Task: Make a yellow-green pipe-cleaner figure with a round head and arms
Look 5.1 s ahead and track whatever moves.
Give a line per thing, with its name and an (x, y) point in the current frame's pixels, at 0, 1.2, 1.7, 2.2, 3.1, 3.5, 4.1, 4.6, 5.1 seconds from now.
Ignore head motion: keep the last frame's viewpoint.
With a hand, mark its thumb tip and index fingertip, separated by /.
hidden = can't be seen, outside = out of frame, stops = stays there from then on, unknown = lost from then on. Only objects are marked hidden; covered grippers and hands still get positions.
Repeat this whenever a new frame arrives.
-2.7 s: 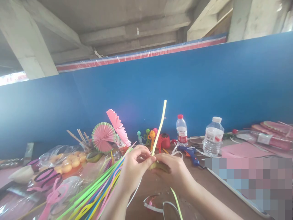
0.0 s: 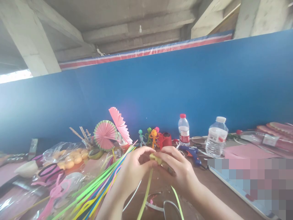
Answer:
yellow-green pipe-cleaner bundle with knotted head: (164, 164) (172, 170) (165, 158) (164, 160) (173, 173) (173, 173) (171, 174) (169, 170) (168, 170)
single yellow-green pipe cleaner: (152, 166) (156, 155) (156, 157) (154, 160) (155, 161) (155, 162) (155, 161) (153, 160) (153, 160)
left hand: (156, 161)/(157, 153) (155, 157)/(156, 150) (156, 156)/(158, 150) (156, 156)/(157, 149) (159, 159)/(159, 152) (160, 163)/(161, 151) (161, 162)/(161, 151) (162, 161)/(160, 152) (159, 161)/(157, 155)
right hand: (159, 163)/(153, 155) (161, 153)/(160, 149) (161, 160)/(160, 149) (160, 160)/(155, 150) (161, 154)/(155, 153) (160, 157)/(157, 155) (159, 159)/(158, 156) (160, 159)/(156, 156) (159, 160)/(155, 155)

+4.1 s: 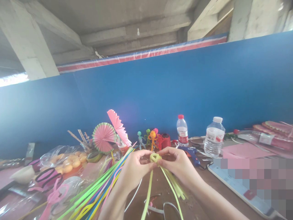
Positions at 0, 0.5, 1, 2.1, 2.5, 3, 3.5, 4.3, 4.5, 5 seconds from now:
yellow-green pipe-cleaner bundle with knotted head: (169, 175) (168, 171) (166, 171) (162, 168) (162, 168) (161, 169) (161, 167) (162, 167) stops
single yellow-green pipe cleaner: (153, 163) (152, 161) (151, 162) (153, 154) (152, 155) (150, 157) (151, 158) (150, 161) stops
left hand: (159, 164)/(159, 152) (161, 162)/(158, 154) (158, 163)/(155, 156) (153, 158)/(152, 162) (152, 156)/(151, 159) (150, 155)/(150, 154) (149, 153)/(156, 154) (154, 165)/(154, 158) (155, 163)/(154, 158) (153, 168)/(152, 158)
right hand: (157, 160)/(157, 157) (158, 160)/(155, 157) (157, 161)/(153, 156) (154, 165)/(152, 164) (157, 168)/(154, 157) (157, 168)/(152, 161) (158, 166)/(149, 162) (157, 166)/(155, 159) (156, 165)/(155, 161) (157, 167)/(154, 158)

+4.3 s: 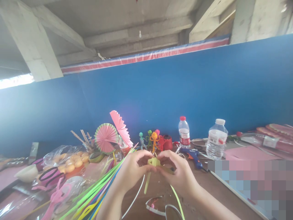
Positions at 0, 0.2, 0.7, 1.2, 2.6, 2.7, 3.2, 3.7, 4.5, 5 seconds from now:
yellow-green pipe-cleaner bundle with knotted head: (165, 168) (165, 168) (166, 168) (167, 168) (166, 166) (164, 166) (166, 166) (165, 164) (171, 171) (170, 173)
single yellow-green pipe cleaner: (152, 163) (153, 164) (153, 165) (154, 165) (151, 161) (153, 163) (155, 166) (154, 163) (157, 158) (156, 160)
left hand: (157, 166)/(156, 159) (157, 165)/(157, 159) (156, 170)/(155, 159) (153, 170)/(157, 161) (152, 165)/(152, 156) (155, 166)/(154, 157) (159, 170)/(154, 160) (159, 167)/(155, 158) (153, 161)/(158, 164) (156, 162)/(156, 165)
right hand: (159, 167)/(157, 160) (159, 166)/(158, 162) (159, 169)/(157, 159) (159, 171)/(159, 169) (160, 171)/(153, 157) (160, 166)/(154, 158) (160, 169)/(158, 161) (160, 164)/(152, 155) (162, 155)/(157, 154) (158, 162)/(152, 156)

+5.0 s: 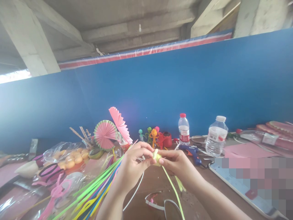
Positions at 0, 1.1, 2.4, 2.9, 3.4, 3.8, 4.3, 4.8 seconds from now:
yellow-green pipe-cleaner bundle with knotted head: (169, 170) (167, 160) (166, 159) (168, 160) (165, 162) (163, 162) (159, 167) (164, 159)
single yellow-green pipe cleaner: (156, 157) (156, 153) (156, 154) (157, 155) (155, 155) (154, 157) (152, 166) (156, 154)
left hand: (155, 158)/(155, 162) (157, 153)/(153, 152) (154, 153)/(155, 155) (154, 159)/(158, 156) (156, 159)/(158, 158) (156, 162)/(155, 156) (154, 156)/(152, 163) (155, 157)/(156, 154)
right hand: (157, 159)/(152, 153) (163, 161)/(159, 147) (166, 161)/(161, 154) (164, 163)/(160, 154) (163, 164)/(158, 156) (164, 163)/(157, 161) (161, 171)/(153, 170) (164, 160)/(160, 154)

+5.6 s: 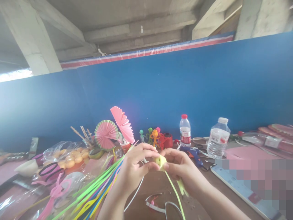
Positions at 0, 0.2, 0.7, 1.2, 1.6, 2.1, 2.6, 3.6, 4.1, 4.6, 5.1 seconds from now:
yellow-green pipe-cleaner bundle with knotted head: (171, 172) (172, 174) (165, 162) (173, 167) (173, 168) (171, 167) (171, 165) (168, 163) (167, 161) (162, 161) (162, 163)
single yellow-green pipe cleaner: (159, 161) (159, 162) (158, 158) (158, 159) (159, 153) (159, 150) (160, 150) (156, 155) (155, 156) (153, 157) (153, 158)
left hand: (159, 165)/(161, 158) (161, 170)/(160, 158) (156, 161)/(156, 156) (150, 157)/(158, 156) (156, 157)/(160, 153) (155, 153)/(157, 157) (156, 153)/(159, 152) (157, 158)/(159, 152) (158, 161)/(159, 156) (158, 160)/(157, 164) (158, 161)/(155, 169)
right hand: (162, 165)/(160, 159) (163, 165)/(161, 160) (161, 163)/(159, 157) (161, 161)/(160, 156) (164, 156)/(162, 153) (165, 152)/(163, 144) (164, 152)/(165, 149) (161, 164)/(163, 150) (163, 162)/(159, 153) (162, 165)/(155, 154) (160, 167)/(154, 155)

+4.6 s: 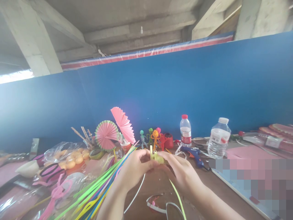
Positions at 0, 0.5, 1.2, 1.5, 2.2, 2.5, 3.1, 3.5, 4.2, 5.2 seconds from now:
yellow-green pipe-cleaner bundle with knotted head: (163, 161) (163, 163) (168, 163) (168, 161) (166, 163) (161, 190) (174, 216) (173, 212) stops
single yellow-green pipe cleaner: (154, 157) (154, 158) (154, 157) (151, 155) (141, 152) (146, 164) (144, 180) (151, 182) (141, 175) (150, 171)
left hand: (159, 161)/(158, 164) (159, 161)/(156, 170) (161, 163)/(160, 156) (152, 158)/(150, 154) (144, 150)/(143, 152) (146, 159)/(149, 160) (146, 176)/(147, 172) (156, 182)/(154, 179) (142, 175)/(138, 172) (131, 171)/(130, 169)
right hand: (162, 165)/(156, 154) (161, 167)/(155, 155) (161, 165)/(155, 154) (161, 164)/(160, 153) (163, 158)/(157, 151) (158, 177)/(155, 164) (155, 187)/(154, 180) (156, 182)/(156, 182) (169, 172)/(167, 171) (171, 169)/(176, 177)

